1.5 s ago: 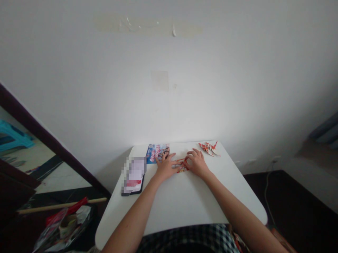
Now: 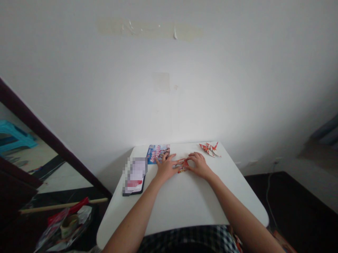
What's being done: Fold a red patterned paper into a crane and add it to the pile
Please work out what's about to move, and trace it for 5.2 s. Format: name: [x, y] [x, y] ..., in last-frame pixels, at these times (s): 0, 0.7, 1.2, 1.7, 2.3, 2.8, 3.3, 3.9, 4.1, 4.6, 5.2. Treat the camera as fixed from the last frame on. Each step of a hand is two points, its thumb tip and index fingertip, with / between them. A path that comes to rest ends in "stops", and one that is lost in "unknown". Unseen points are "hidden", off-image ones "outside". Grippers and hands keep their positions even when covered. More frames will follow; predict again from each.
left hand: [181, 168]/[182, 164] [181, 167]/[180, 164] [180, 168]/[181, 165] [180, 169]/[181, 165] [181, 168]/[181, 165] [180, 169]/[181, 164] [180, 169]/[180, 164] [180, 169]/[180, 164] [180, 168]/[181, 164] [180, 168]/[179, 158] [178, 167]/[178, 160]
right hand: [186, 167]/[186, 160] [186, 161]/[184, 160] [187, 161]/[185, 160] [186, 159]/[185, 159] [186, 159]/[184, 157] [186, 158]/[185, 157] [185, 159]/[185, 158] [185, 165]/[184, 157] [184, 168]/[184, 157] [184, 171]/[184, 158] [188, 162]/[188, 161]

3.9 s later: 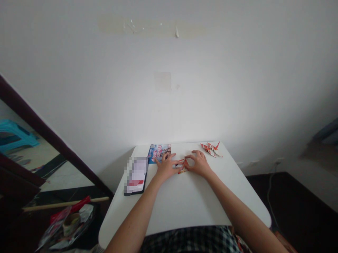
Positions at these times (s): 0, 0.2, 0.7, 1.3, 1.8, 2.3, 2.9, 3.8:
red patterned folding paper: [183, 166] [183, 166] [184, 165] [184, 167] [184, 166] [187, 160] [189, 156] [184, 162]
left hand: [181, 169]/[182, 164] [182, 168]/[182, 164] [182, 168]/[180, 158] [180, 167]/[180, 160] [179, 166]/[178, 163] [178, 162]/[177, 155] [176, 160]/[176, 153] [180, 165]/[180, 160]
right hand: [186, 165]/[186, 157] [186, 168]/[185, 157] [186, 171]/[186, 158] [190, 162]/[189, 161] [190, 162]/[190, 161] [192, 158]/[193, 159] [193, 158]/[191, 159] [187, 166]/[184, 163]

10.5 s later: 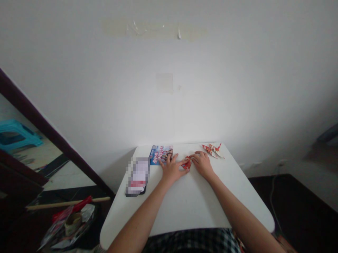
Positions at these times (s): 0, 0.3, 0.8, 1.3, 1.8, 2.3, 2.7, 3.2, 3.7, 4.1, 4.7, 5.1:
right hand: [193, 159]/[189, 156] [192, 159]/[190, 156] [193, 159]/[189, 156] [192, 161]/[189, 157] [191, 161]/[190, 157] [191, 162]/[189, 159] [191, 160]/[191, 161] [191, 160]/[192, 161] [190, 160]/[191, 159] [190, 159]/[192, 158] [191, 165]/[190, 164] [191, 164]/[191, 164]

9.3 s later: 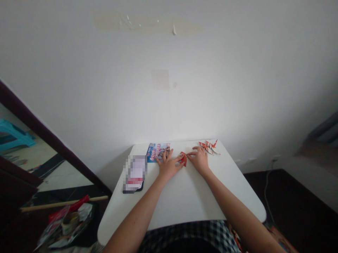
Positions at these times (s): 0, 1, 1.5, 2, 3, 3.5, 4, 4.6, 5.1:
left hand: [183, 164]/[182, 157] [183, 164]/[182, 157] [184, 164]/[181, 156] [183, 164]/[182, 156] [179, 166]/[179, 160] [180, 164]/[179, 161] [180, 162]/[179, 162] stops
right hand: [188, 155]/[187, 155] [188, 156]/[187, 155] [187, 162]/[187, 156] [186, 166]/[186, 155] [186, 164]/[184, 156] [186, 164]/[182, 161] [184, 166]/[182, 165] [185, 163]/[184, 164] [184, 163]/[184, 165]

